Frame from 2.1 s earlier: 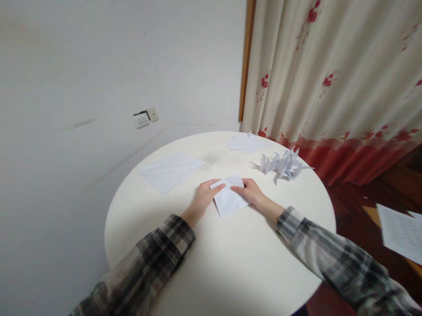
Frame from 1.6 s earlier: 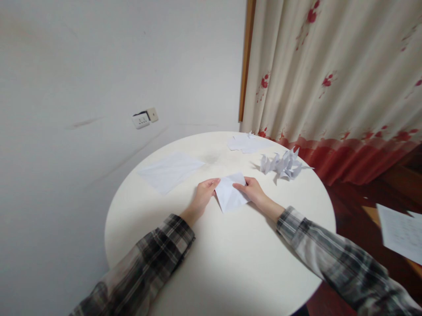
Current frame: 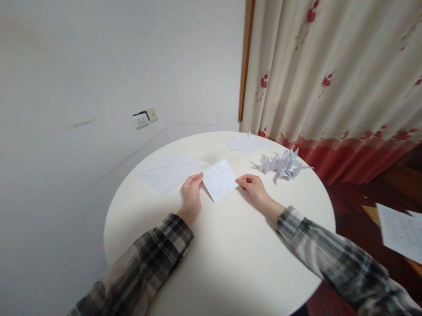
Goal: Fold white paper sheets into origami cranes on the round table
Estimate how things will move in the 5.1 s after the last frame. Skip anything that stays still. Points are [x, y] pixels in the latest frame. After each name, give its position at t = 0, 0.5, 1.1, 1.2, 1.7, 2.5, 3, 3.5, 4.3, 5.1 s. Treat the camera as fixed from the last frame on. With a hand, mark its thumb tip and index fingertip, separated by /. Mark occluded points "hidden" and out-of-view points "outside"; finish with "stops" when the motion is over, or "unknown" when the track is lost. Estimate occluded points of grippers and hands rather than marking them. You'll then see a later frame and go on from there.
left hand: [204, 174]/[202, 177] [204, 174]/[204, 176] [203, 173]/[204, 175] [203, 173]/[204, 175] [204, 174]/[205, 174] [205, 173]/[205, 175] [205, 175]/[204, 175] [206, 176]/[206, 174] [214, 192]/[221, 178] [220, 186]/[221, 179]
right hand: [237, 180]/[239, 183] [240, 178]/[245, 176] [243, 178]/[245, 174] [243, 178]/[246, 174] [243, 178]/[246, 174] [243, 178]/[247, 174] [241, 178]/[246, 175] [244, 176]/[245, 174] [242, 182]/[239, 177] [238, 186]/[234, 178]

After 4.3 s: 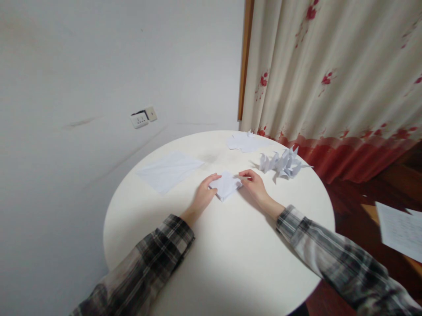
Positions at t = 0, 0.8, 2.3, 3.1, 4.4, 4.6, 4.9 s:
left hand: [214, 192]/[222, 178] [220, 186]/[222, 179] [231, 195]/[233, 189] [229, 196]/[233, 185] stops
right hand: [243, 181]/[240, 177] [239, 185]/[235, 178] [238, 186]/[231, 178] [235, 190]/[230, 178] [239, 188]/[238, 185] stops

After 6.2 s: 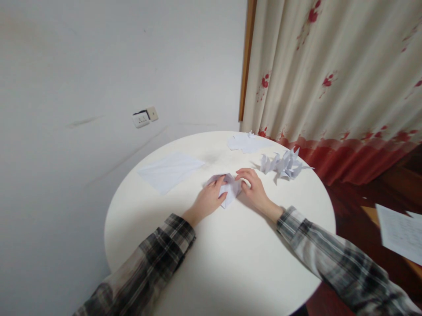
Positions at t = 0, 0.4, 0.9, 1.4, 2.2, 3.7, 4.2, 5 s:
left hand: [225, 193]/[227, 177] [225, 193]/[226, 176] [227, 197]/[229, 180] [230, 198]/[234, 189] [233, 201]/[236, 188] [225, 190]/[225, 189] [226, 190]/[224, 190] [224, 190]/[221, 188]
right hand: [244, 185]/[235, 181] [244, 186]/[231, 186] [240, 185]/[232, 185] [236, 186]/[232, 185] [236, 189]/[232, 188] [229, 194]/[232, 172] [229, 195]/[229, 181] [228, 196]/[227, 183]

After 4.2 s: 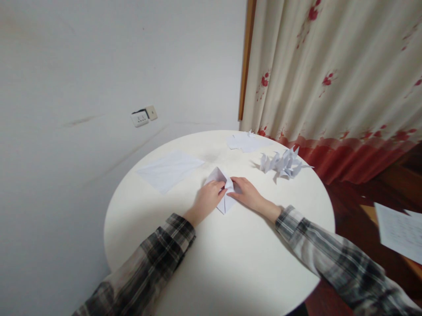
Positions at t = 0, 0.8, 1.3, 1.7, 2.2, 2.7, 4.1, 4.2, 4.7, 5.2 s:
folded white paper square: [225, 190] [224, 193] [224, 194] [224, 194] [223, 195] [225, 197] [227, 196] [227, 197] [228, 200] [229, 201]
left hand: [226, 189]/[224, 189] [224, 189]/[221, 187] [224, 189]/[221, 188] [225, 188]/[222, 188] [224, 188]/[220, 190] [225, 190]/[224, 190] [228, 186]/[223, 168] [228, 188]/[222, 167] [223, 190]/[223, 177] [229, 193]/[228, 181]
right hand: [229, 194]/[229, 180] [228, 195]/[227, 183] [228, 196]/[227, 183] [228, 196]/[227, 183] [227, 196]/[226, 186] [231, 191]/[231, 187] [236, 189]/[237, 188] [236, 189]/[237, 188] [237, 189]/[230, 187] [233, 192]/[235, 193]

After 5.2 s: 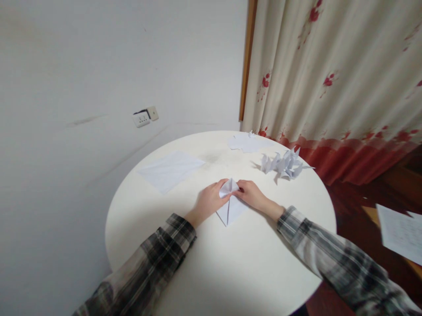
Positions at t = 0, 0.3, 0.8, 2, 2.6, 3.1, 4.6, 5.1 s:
left hand: [229, 194]/[228, 182] [231, 192]/[228, 191] [232, 190]/[234, 191] [223, 182]/[226, 188] [223, 182]/[227, 186] [229, 188]/[228, 182] [228, 185]/[226, 183] [232, 191]/[238, 180]

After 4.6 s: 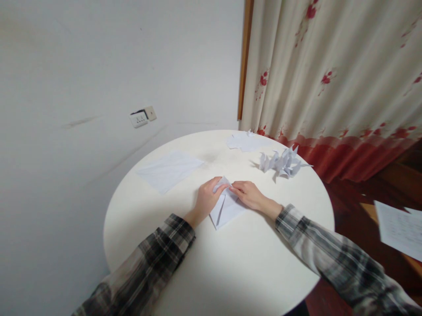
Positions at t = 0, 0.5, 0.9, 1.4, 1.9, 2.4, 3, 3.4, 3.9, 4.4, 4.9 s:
folded white paper square: [226, 204] [227, 203] [228, 203] [228, 196] [228, 191] [227, 196] [228, 194] [230, 197] [230, 198] [229, 189] [231, 186]
left hand: [226, 184]/[225, 182] [230, 190]/[236, 179] [234, 198]/[248, 193] [234, 197]/[242, 195] [221, 181]/[220, 173] [220, 189]/[218, 178] [221, 189]/[220, 185] [223, 189]/[219, 191] [223, 190]/[220, 192] [221, 186]/[216, 184] [224, 193]/[223, 191]
right hand: [229, 188]/[233, 197] [231, 185]/[232, 193] [231, 185]/[231, 191] [232, 184]/[233, 191] [236, 180]/[237, 187] [235, 188]/[236, 186] [235, 186]/[238, 189] [233, 190]/[236, 190] [232, 190]/[235, 190] [237, 185]/[240, 185] [238, 186]/[240, 183]

